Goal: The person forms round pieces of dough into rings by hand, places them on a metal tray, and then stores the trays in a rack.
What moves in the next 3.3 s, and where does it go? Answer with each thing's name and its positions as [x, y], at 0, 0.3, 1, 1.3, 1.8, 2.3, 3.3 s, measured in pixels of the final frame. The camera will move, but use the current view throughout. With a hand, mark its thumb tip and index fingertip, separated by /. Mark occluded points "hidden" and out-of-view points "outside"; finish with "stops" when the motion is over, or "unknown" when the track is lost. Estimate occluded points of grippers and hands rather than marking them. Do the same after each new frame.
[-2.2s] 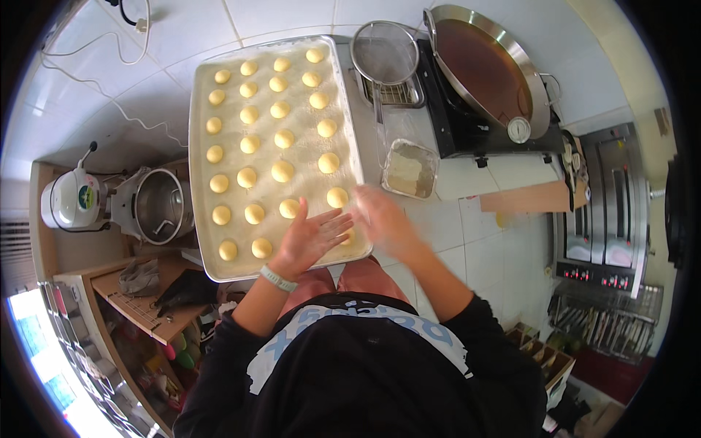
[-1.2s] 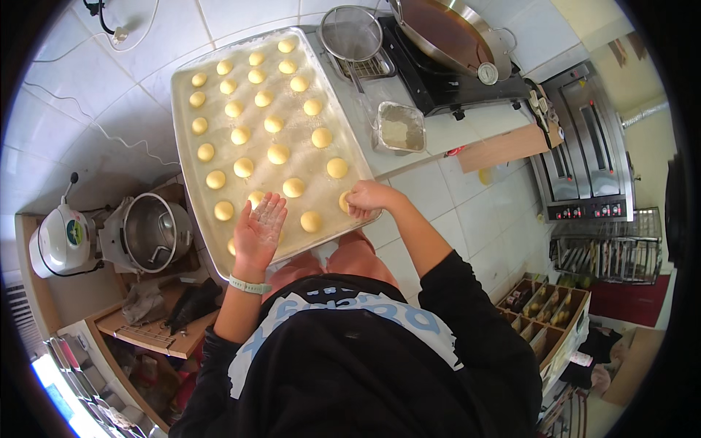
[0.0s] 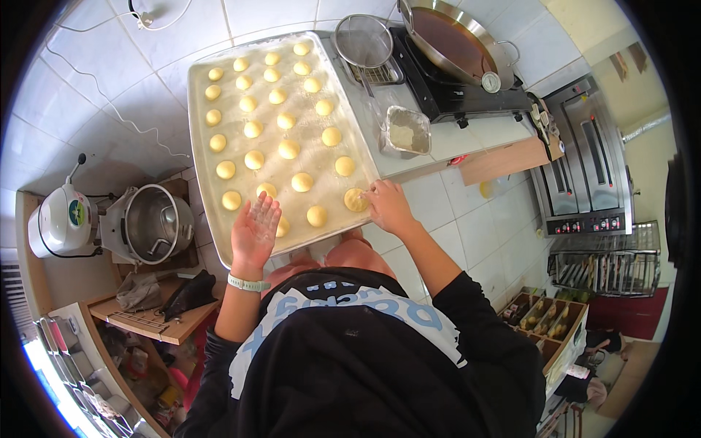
yellow dough piece: [356, 199] [355, 199] [339, 197] [307, 184] [305, 179] [320, 179] [324, 184]
left hand: [248, 202]/[264, 194] [251, 201]/[266, 192] [313, 205]/[325, 212] [309, 185]/[314, 187] [303, 183]/[306, 176] [303, 175]/[304, 162] [314, 169]/[320, 170]
right hand: [371, 205]/[364, 198] [368, 207]/[360, 201] [342, 208]/[347, 197] [314, 201]/[320, 186] [307, 182]/[305, 164] [324, 176]/[318, 160] [332, 177]/[325, 165]

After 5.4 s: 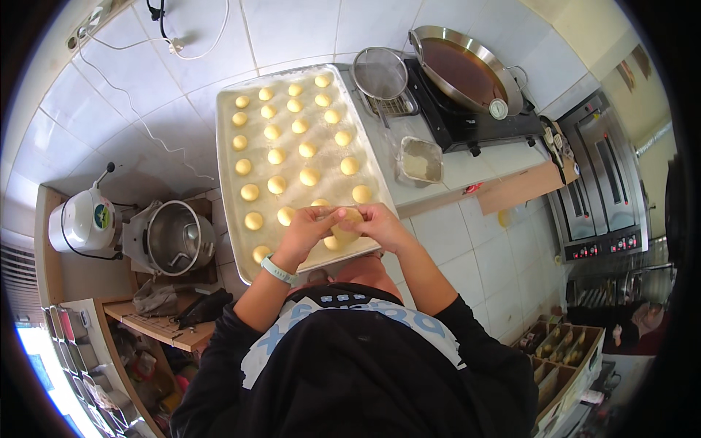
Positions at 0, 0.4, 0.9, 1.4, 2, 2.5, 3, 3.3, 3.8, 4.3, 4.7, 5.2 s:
yellow dough piece: [347, 223] [360, 214] [370, 226] stops
yellow dough piece: [333, 242] [333, 242] [333, 242] [333, 242] [333, 242] [332, 242] [331, 241] [331, 242] [332, 242] [321, 217] [299, 218] [319, 210]
left hand: [342, 213]/[343, 217] [346, 221]/[344, 215] [321, 220]/[325, 219] [309, 219]/[314, 219] [301, 213]/[317, 215] [249, 249]/[273, 234] [250, 290]/[258, 273] [252, 287]/[258, 271] [262, 262]/[270, 249] [319, 226]/[327, 235] [303, 216]/[311, 216] [318, 210]/[310, 205]
right hand: [343, 227]/[337, 217] [361, 215]/[354, 210] [372, 226]/[369, 219] [414, 159]/[414, 160] [406, 167]/[407, 164] [352, 259]/[330, 238] [353, 264]/[325, 246] [347, 238]/[331, 234] [346, 239]/[335, 238] [328, 233]/[324, 219] [317, 229]/[313, 212] [328, 205]/[316, 193]

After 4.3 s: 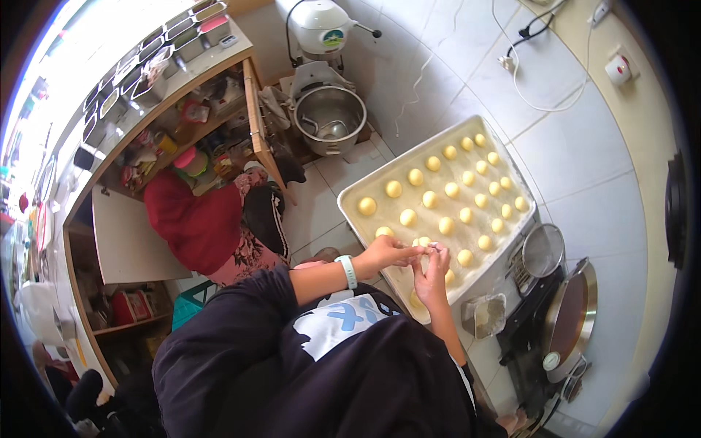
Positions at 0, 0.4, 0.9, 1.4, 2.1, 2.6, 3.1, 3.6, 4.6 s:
yellow dough piece: [424, 250] [422, 231] [436, 247] [436, 250] [432, 247] [426, 254] [430, 263] [429, 263] [400, 268]
left hand: [420, 251]/[409, 260] [425, 234]/[425, 241] [440, 246]/[439, 237] [442, 247]/[442, 241] [437, 235]/[435, 236] [431, 240]/[430, 245] [438, 245]/[437, 253] [436, 247]/[432, 254] [405, 225]/[404, 229]
right hand: [411, 261]/[421, 253] [419, 250]/[432, 242] [443, 252]/[448, 239] [446, 252]/[451, 240] [441, 250]/[444, 238] [437, 254]/[438, 242] [443, 260]/[442, 250] [436, 262]/[439, 250] [407, 271]/[411, 260]

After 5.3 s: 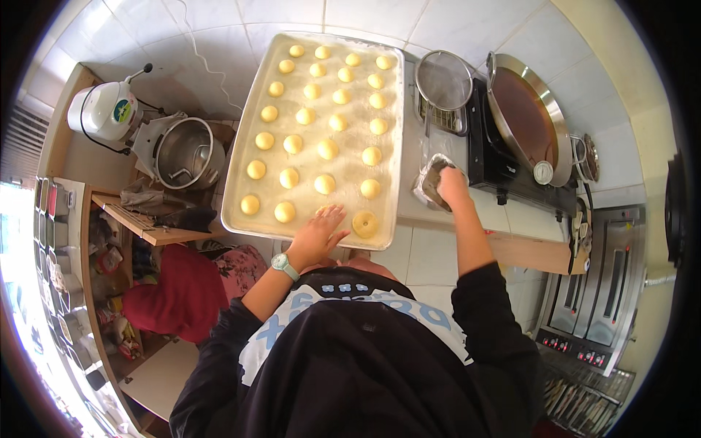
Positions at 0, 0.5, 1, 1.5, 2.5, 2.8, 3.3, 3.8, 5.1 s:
yellow dough piece: [285, 211] [285, 210] [287, 210] [289, 211] [294, 207] [304, 207] [359, 188] [381, 198] [373, 211]
left hand: [346, 236]/[341, 212] [217, 206]/[250, 197] [205, 232]/[221, 219] [212, 228]/[225, 215] [248, 227]/[261, 220] [289, 211]/[298, 212] [360, 191]/[366, 190] [380, 205]/[373, 193] [372, 199]/[375, 200]
right hand: [440, 179]/[441, 179] [289, 239]/[282, 206] unknown

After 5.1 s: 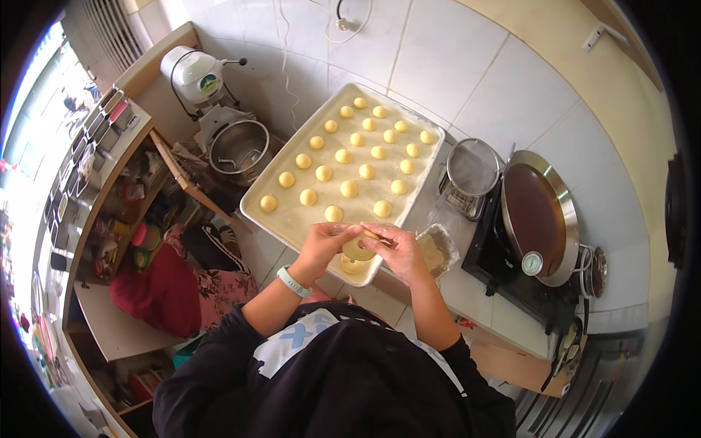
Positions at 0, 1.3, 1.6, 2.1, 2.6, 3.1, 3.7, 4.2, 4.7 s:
yellow dough piece: [359, 245] [293, 225] [301, 223] [319, 230] [322, 251] [315, 228] [304, 230] [303, 227] hidden
left hand: [359, 229]/[363, 234] [288, 206]/[292, 214] [294, 206]/[299, 212] [314, 210]/[318, 218] [324, 237]/[324, 241] [309, 212]/[313, 219] [245, 185]/[253, 190] [295, 234]/[298, 230] [282, 198]/[304, 215]
right hand: [368, 239]/[364, 229] [289, 215]/[292, 203] [293, 218]/[294, 203] [320, 222]/[320, 207] [327, 242]/[319, 229] [309, 222]/[311, 206] [328, 224]/[330, 217] [442, 258]/[443, 258] [331, 235]/[335, 220]

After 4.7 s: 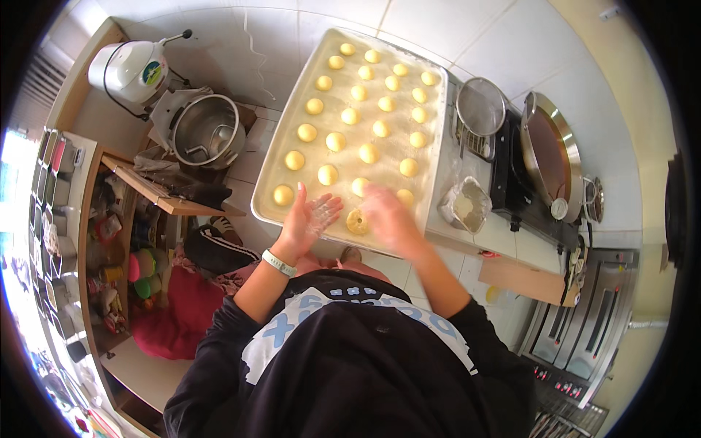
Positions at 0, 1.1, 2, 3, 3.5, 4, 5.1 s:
yellow dough piece: [284, 195] [285, 195] [286, 195] [291, 186] [353, 187] [356, 194] [296, 199]
left hand: [302, 186]/[329, 195] [205, 224]/[218, 214] [205, 214]/[214, 206] [292, 188]/[297, 188] [349, 184]/[352, 178] [351, 186]/[358, 181] [288, 181]/[298, 186]
right hand: [373, 214]/[371, 195] [283, 222]/[278, 191] [301, 199]/[293, 194] [299, 203]/[303, 185] [361, 188]/[363, 173] [363, 189]/[362, 174] [304, 191]/[305, 178]

